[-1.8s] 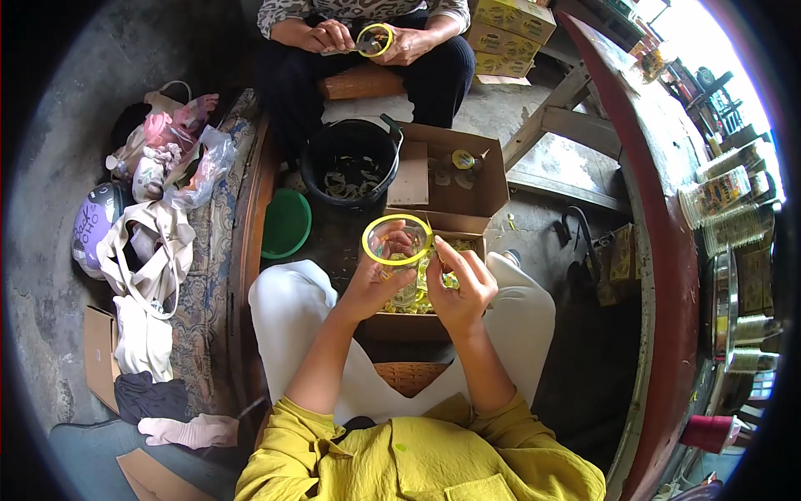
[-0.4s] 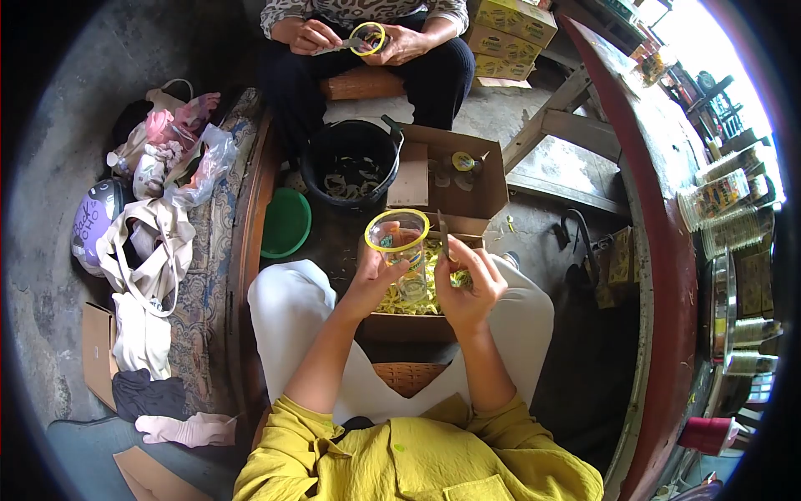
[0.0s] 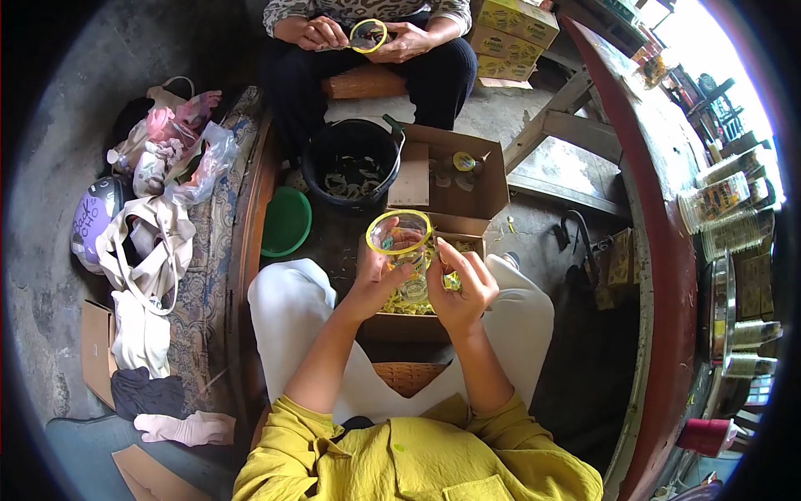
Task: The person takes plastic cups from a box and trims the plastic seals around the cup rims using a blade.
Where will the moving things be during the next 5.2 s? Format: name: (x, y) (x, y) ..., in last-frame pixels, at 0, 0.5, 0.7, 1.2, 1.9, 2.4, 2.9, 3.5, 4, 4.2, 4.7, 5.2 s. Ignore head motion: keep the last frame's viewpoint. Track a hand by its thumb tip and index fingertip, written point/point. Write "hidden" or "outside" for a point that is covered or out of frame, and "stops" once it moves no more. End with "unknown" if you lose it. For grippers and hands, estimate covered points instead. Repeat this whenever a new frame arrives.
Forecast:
clear printed plastic cup with yellow rim: (402, 249) (406, 250) (408, 252) (410, 254) (403, 259) (398, 259) (377, 267) (359, 273) (364, 268) (368, 252) (386, 240) (395, 244)
small metal blade: (434, 243) (438, 234) (441, 236) (442, 230) (445, 233) (433, 239) (435, 254) (425, 259) (425, 252) (437, 241) (453, 230) (458, 251)
left hand: (410, 264)/(395, 220) (419, 268)/(401, 224) (421, 272)/(405, 226) (420, 276)/(407, 230) (408, 272)/(403, 227) (395, 264)/(399, 227) (340, 247)/(389, 227) (323, 239)/(386, 228) (333, 244)/(385, 224) (366, 236)/(370, 216) (409, 262)/(378, 218) (408, 269)/(385, 221)
right hand: (439, 259)/(441, 240) (443, 256)/(444, 235) (443, 255)/(447, 233) (445, 253)/(449, 231) (448, 256)/(452, 233) (442, 262)/(444, 243) (438, 266)/(448, 231) (432, 272)/(443, 239) (436, 268)/(444, 234) (445, 258)/(452, 232) (456, 248)/(460, 235) (455, 271)/(464, 253)

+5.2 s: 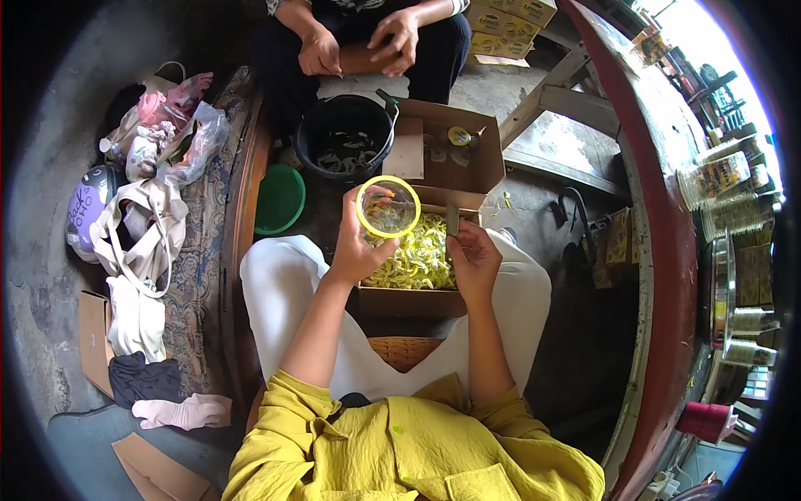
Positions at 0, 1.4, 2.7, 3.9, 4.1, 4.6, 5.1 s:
clear printed plastic cup with yellow rim: (387, 210) (339, 144) (339, 152) hidden (760, 162) (725, 176) (722, 176)
small metal blade: (452, 219) (461, 218) (462, 216) (485, 225) (486, 227) (476, 250) (471, 229)
left hand: (401, 236)/(376, 187) (344, 158)/(324, 137) (341, 160)/(323, 154) unknown
right hand: (449, 240)/(459, 222) (462, 237)/(468, 225) (463, 232)/(469, 222) (483, 240)/(490, 231) (482, 241)/(490, 231) (471, 245)/(479, 233) (466, 242)/(474, 233)

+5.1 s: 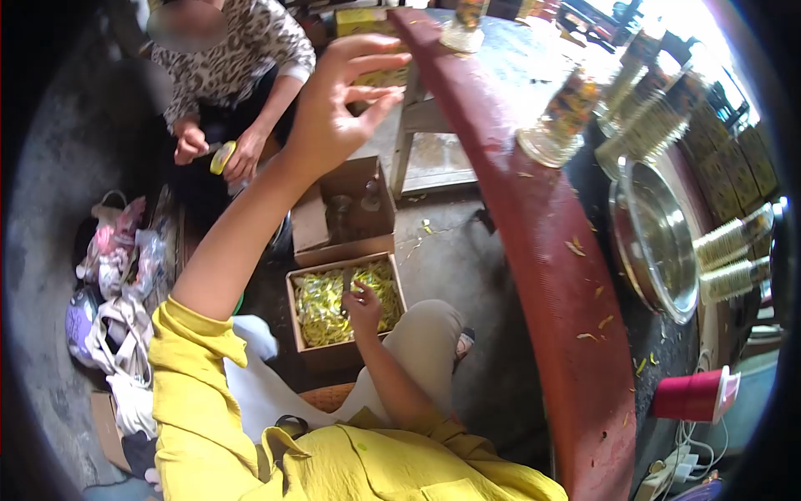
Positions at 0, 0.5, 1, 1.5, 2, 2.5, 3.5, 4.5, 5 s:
small metal blade: (348, 281) (363, 266) (364, 265) (362, 270) (381, 262) (350, 278) (227, 284) (235, 290) (233, 282)
plastic cup with yellow lemon seal: hidden hidden (334, 217) (332, 218) (344, 201) (277, 292) (238, 282) stops
left hand: (393, 94)/(387, 42) (336, 237)/(333, 233) (345, 243)/(339, 229) (345, 242)/(344, 227) (347, 214)/(333, 179) (290, 312)/(276, 279) (255, 295)/(230, 267) (252, 299)/(225, 271) (256, 289)/(219, 277)
right hand: (345, 293)/(353, 282) (357, 274)/(368, 268) (353, 278)/(366, 268) (353, 278)/(366, 271) (373, 274)/(387, 266) (346, 289)/(358, 277) (238, 290)/(228, 281) (254, 296)/(245, 290) (252, 292)/(240, 282)

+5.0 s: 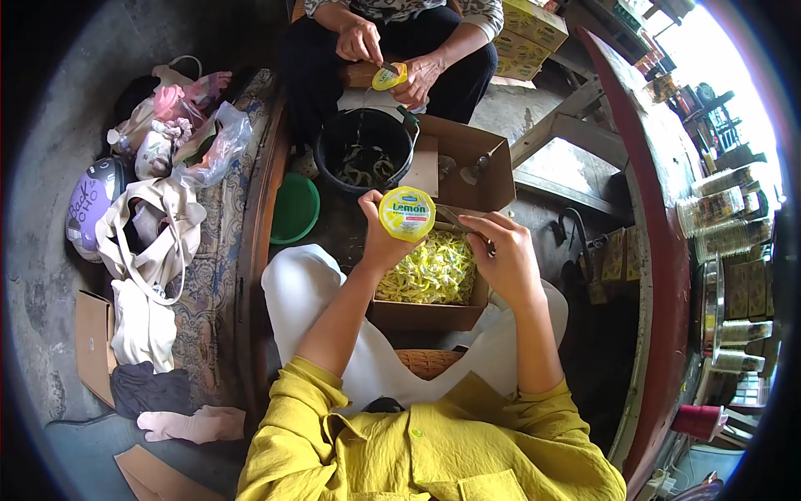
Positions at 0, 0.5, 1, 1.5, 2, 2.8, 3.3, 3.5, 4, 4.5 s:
small metal blade: (449, 215) (423, 204) (409, 202) (410, 203) (410, 209) (406, 212) (418, 221) (430, 223) (452, 257) (458, 247)
plastic cup with yellow lemon seal: (407, 214) (408, 212) (403, 210) (405, 211) (404, 210) (401, 208) (399, 206) (393, 203) (374, 184) (362, 167)
left hand: (426, 229)/(385, 197) (427, 225)/(385, 197) (429, 219)/(379, 188) (432, 225)/(382, 188) (430, 223)/(379, 185) (425, 217)/(376, 183) (419, 217)/(373, 182) (416, 214)/(368, 182) (394, 191)/(351, 169) (369, 175)/(341, 144)
right hand: (476, 237)/(465, 221) (439, 222)/(433, 202) (424, 221)/(416, 203) (428, 222)/(417, 203) (428, 228)/(417, 212) (427, 229)/(416, 214) (444, 242)/(429, 226) (452, 244)/(441, 224) (461, 271)/(463, 251) (466, 261)/(468, 244)

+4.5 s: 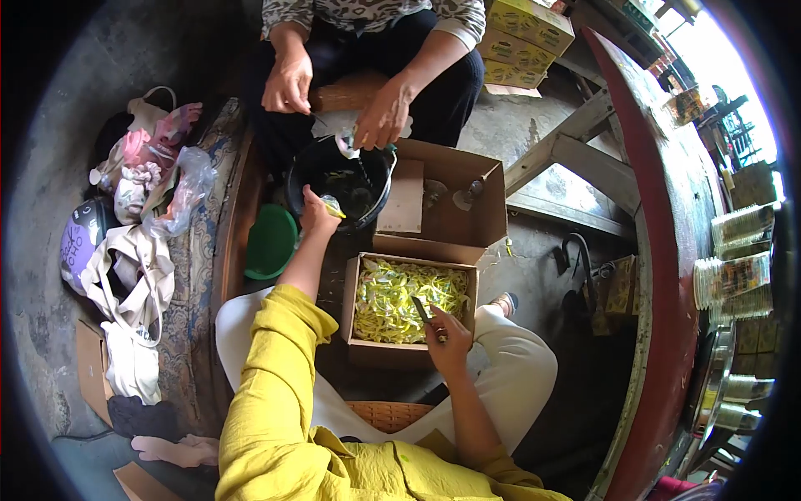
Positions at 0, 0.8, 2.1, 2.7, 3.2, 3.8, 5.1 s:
small metal blade: (422, 311) (418, 309) (415, 315) (415, 314) (415, 317) (439, 308) (411, 354)
plastic cup with yellow lemon seal: (329, 208) (314, 204) (327, 212) (335, 184) (332, 196) (371, 237) (400, 344)
left hand: (338, 216)/(306, 184) (320, 202)/(316, 190) (322, 230)/(318, 201) (324, 201)/(321, 185) (327, 217)/(321, 196) (373, 274)/(361, 250) (395, 379)/(389, 337)
right hand: (430, 325)/(432, 308) (425, 323)/(428, 306) (425, 329)/(427, 311) (424, 328)/(427, 312) (424, 330)/(427, 313) (437, 327)/(448, 308) (448, 356)/(434, 339)

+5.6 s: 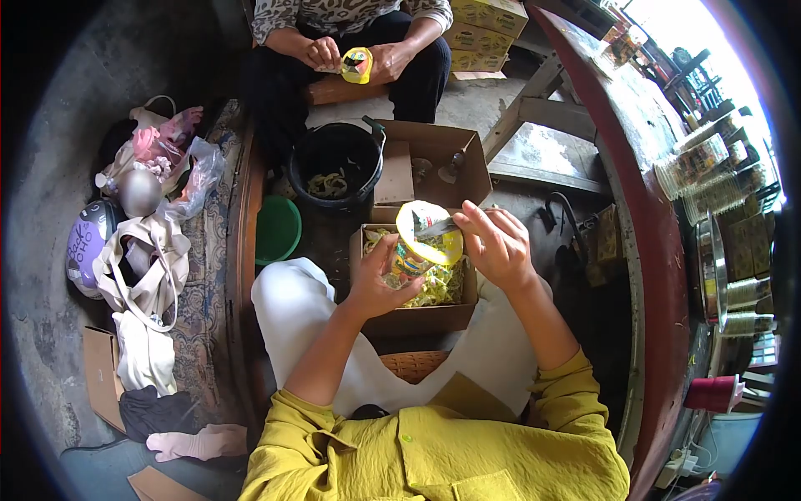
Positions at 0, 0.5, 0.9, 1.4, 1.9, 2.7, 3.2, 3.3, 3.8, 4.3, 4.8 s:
small metal blade: (436, 229) (438, 235) (450, 234) (433, 232) (443, 250) (433, 236) (438, 242) (435, 243) (433, 256) (452, 228) (435, 256)
plastic cup with yellow lemon seal: (422, 243) (423, 251) (431, 263) (427, 246) (433, 264) (423, 245) (424, 249) (424, 251) (432, 271) (423, 251) (434, 269)
left hand: (421, 279)/(410, 241) (422, 296)/(417, 247) (423, 319)/(434, 274) (424, 286)/(415, 244) (429, 310)/(434, 278) (425, 279)/(413, 238) (423, 283)/(416, 247) (423, 287)/(418, 251) (429, 322)/(440, 289) (427, 285)/(420, 243) (437, 312)/(441, 285)
right hand: (465, 223)/(465, 205) (458, 223)/(465, 202) (464, 232)/(469, 207) (469, 233)/(462, 205) (465, 241)/(463, 217) (469, 231)/(461, 205) (465, 230)/(459, 207) (467, 235)/(461, 209) (462, 238)/(459, 216) (475, 231)/(465, 200) (465, 243)/(460, 217)

